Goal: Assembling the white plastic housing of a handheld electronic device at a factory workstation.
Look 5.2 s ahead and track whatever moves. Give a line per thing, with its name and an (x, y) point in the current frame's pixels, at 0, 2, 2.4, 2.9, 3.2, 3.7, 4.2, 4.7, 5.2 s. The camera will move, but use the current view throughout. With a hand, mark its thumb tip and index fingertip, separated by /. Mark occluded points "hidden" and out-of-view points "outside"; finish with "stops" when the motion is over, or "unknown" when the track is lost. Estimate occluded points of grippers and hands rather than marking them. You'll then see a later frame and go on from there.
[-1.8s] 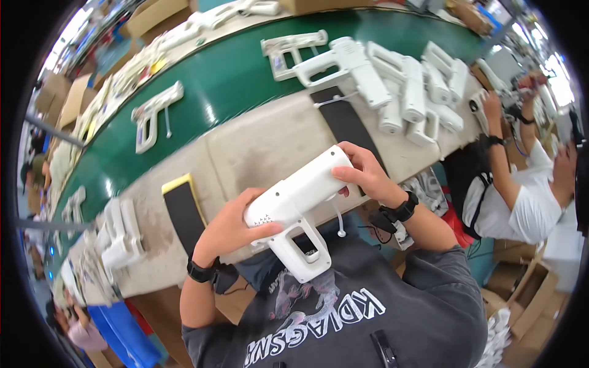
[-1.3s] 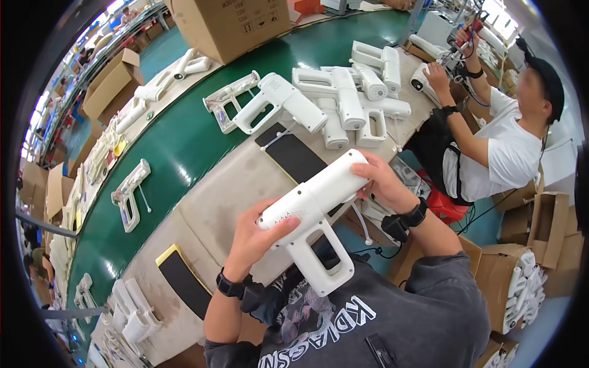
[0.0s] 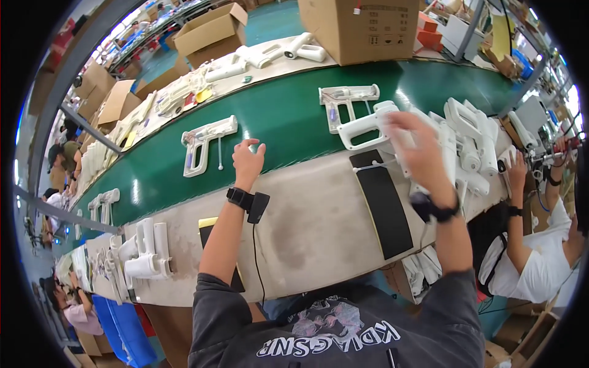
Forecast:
white housing half with motor and wiring: (347, 99) (286, 222) stops
black foam sheet with yellow backing: (217, 250) (243, 281) (250, 290) (248, 299) (248, 295) (260, 289) (230, 298) (215, 266) (215, 266)
small black foam pad: hidden hidden (257, 273) (277, 208) (279, 215) (274, 222) stops
small black foam pad: hidden hidden hidden (245, 289) (242, 282) (258, 276) (268, 239) (271, 259) (271, 260)
left hand: (264, 146)/(257, 141) (231, 284)/(230, 269) (247, 293)/(242, 275) (246, 310)/(238, 287) (240, 299)/(234, 281) (259, 291)/(257, 278) (223, 299)/(214, 279) (197, 247)/(185, 240) (159, 231)/(150, 230)
right hand: (400, 133)/(401, 120) (291, 272)/(286, 263) (266, 284)/(251, 273) (279, 216)/(272, 209) (281, 218)/(274, 213) (270, 281)/(255, 272) (276, 236)/(261, 230) (287, 253)/(266, 259) (283, 255)/(264, 259)

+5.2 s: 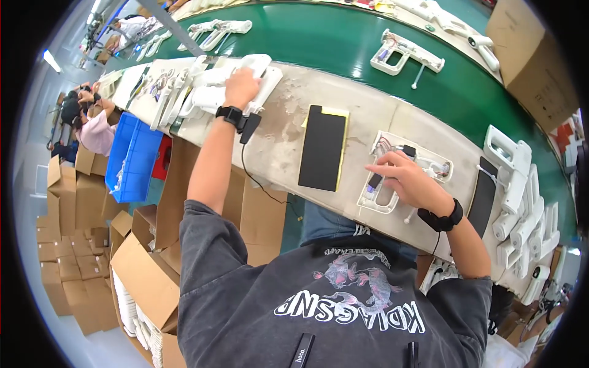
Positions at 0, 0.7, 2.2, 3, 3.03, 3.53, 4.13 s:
white housing half with motor and wiring: (400, 158) (400, 158) (400, 167) (402, 181) (402, 182) (402, 193) (398, 207)
white housing cover with vent holes: (225, 88) (411, 149) (420, 155) (414, 159) (415, 162) (422, 211) (419, 224)
left hand: (259, 81)/(249, 74) (362, 191)/(382, 196) (387, 155)/(398, 128) (382, 163)/(393, 140) (381, 166)/(391, 140) (369, 221)/(369, 163) (362, 235)/(361, 178)
right hand: (390, 183)/(372, 174) (445, 167)/(443, 126) (437, 184)/(446, 152) (433, 175)/(438, 159) (434, 177)/(438, 160) (437, 237)/(452, 192) (440, 247)/(453, 204)

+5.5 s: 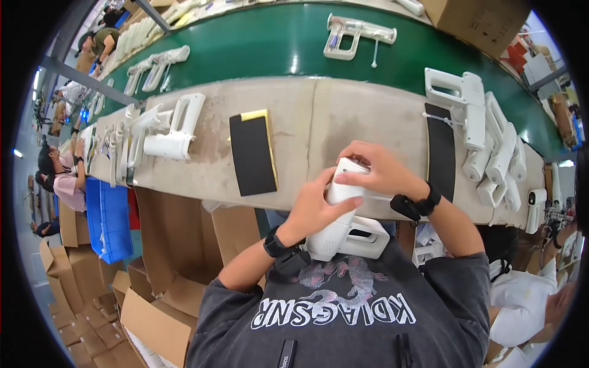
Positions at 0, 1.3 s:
white housing cover with vent holes: (335, 213) (352, 212)
left hand: (359, 201)/(346, 171) (361, 222)/(351, 184)
right hand: (340, 175)/(343, 163) (365, 179)/(367, 169)

